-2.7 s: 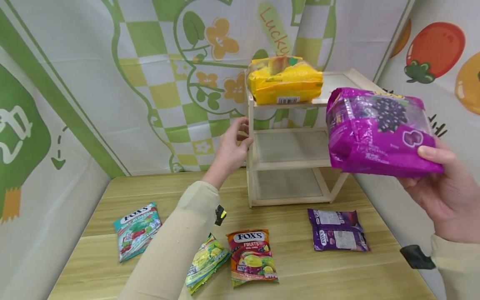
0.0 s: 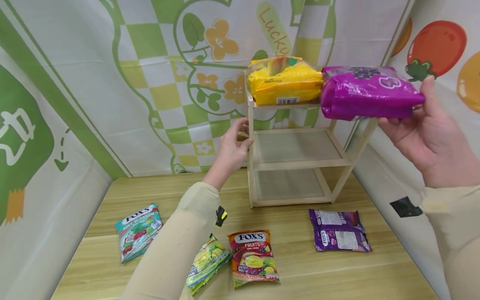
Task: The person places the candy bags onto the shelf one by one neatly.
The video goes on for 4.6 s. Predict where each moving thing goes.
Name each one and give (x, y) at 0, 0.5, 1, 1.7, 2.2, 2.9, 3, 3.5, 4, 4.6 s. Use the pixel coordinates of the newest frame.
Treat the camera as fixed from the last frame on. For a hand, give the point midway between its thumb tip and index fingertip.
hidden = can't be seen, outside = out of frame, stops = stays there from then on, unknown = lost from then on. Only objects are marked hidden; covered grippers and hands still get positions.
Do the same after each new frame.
magenta grape candy bag: (371, 92) (371, 88) (372, 91) (368, 90) (364, 91) (360, 88) (359, 87) (354, 85) (353, 83) (350, 81)
right hand: (403, 83) (397, 87) (392, 93) (390, 87) (377, 88) (360, 89) (359, 89) (352, 90) (350, 88) (346, 86)

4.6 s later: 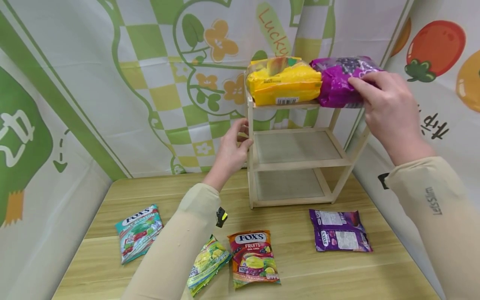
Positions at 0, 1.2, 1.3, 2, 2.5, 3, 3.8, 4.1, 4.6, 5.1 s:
right hand: (345, 86) (340, 80) (339, 80) (346, 78) (362, 76) (378, 87) (358, 122) (352, 134) (347, 143) (347, 142)

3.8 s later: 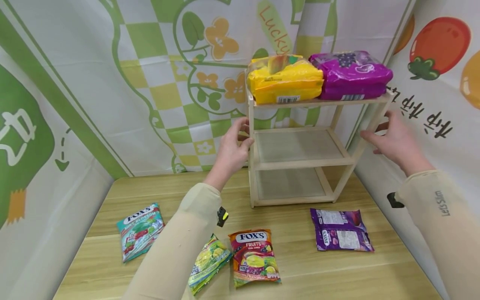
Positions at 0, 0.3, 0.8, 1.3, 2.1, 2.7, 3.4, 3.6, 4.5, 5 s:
left hand: (246, 132) (245, 131) (246, 131) (246, 131) (245, 134) (235, 151) (220, 166) (216, 170) (199, 192) (190, 214)
right hand: (360, 121) (354, 133) (349, 142) stops

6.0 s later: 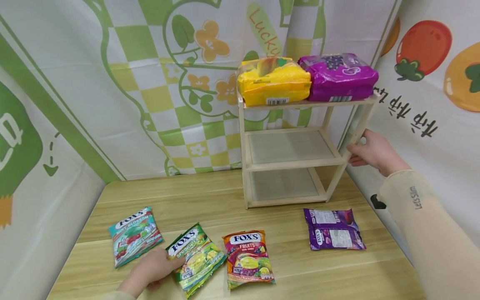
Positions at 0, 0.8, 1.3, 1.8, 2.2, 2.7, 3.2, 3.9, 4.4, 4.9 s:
green Fox's candy bag: (196, 259) (194, 254) (194, 253) (197, 249) (200, 249) (199, 245) (206, 234) (216, 228) (229, 221) (239, 216)
left hand: (172, 264) (175, 252) (177, 250) (180, 243) (184, 239) (184, 234) (189, 223) (198, 218) (210, 212) (219, 206)

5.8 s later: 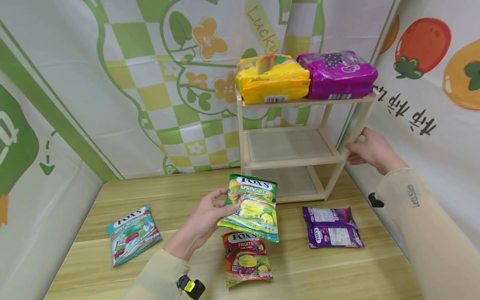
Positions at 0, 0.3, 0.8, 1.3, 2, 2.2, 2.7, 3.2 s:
green Fox's candy bag: (251, 207) (255, 204) (261, 200) (266, 195) (268, 190) (268, 189) (271, 188) (270, 185)
left hand: (230, 196) (233, 195) (240, 190) (244, 186) (246, 181) (246, 180) stops

